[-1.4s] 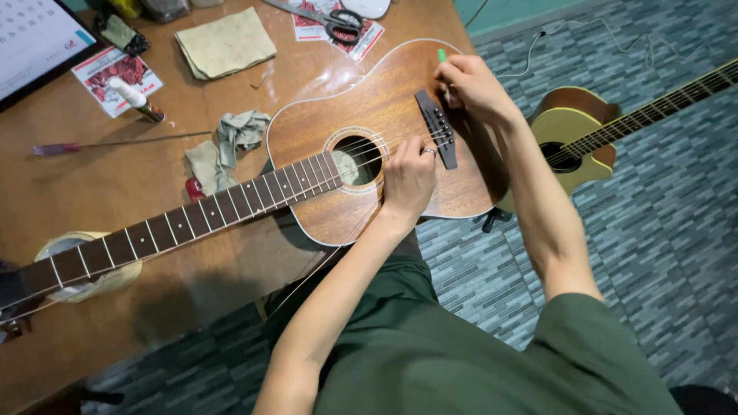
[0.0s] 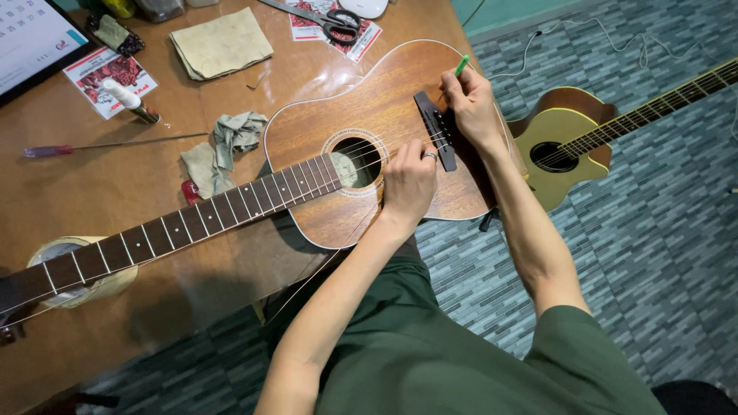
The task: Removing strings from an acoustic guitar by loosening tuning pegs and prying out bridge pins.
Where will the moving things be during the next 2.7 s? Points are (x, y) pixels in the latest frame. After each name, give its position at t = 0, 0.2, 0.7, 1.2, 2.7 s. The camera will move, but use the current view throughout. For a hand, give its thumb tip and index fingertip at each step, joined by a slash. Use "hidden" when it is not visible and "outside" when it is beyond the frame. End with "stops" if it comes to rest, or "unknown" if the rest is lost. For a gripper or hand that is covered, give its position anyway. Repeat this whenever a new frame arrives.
guitar string with green tag: (462, 65) (454, 66) (439, 60) (427, 60) (408, 118)
left hand: (420, 153)/(425, 163) (419, 154)/(425, 162) (416, 156)/(426, 159) (441, 155)/(433, 157) (397, 121)/(396, 122)
right hand: (444, 73)/(445, 89) (438, 76)/(439, 92) (428, 73)/(436, 96) (420, 74)/(433, 89) (440, 111)/(434, 110)

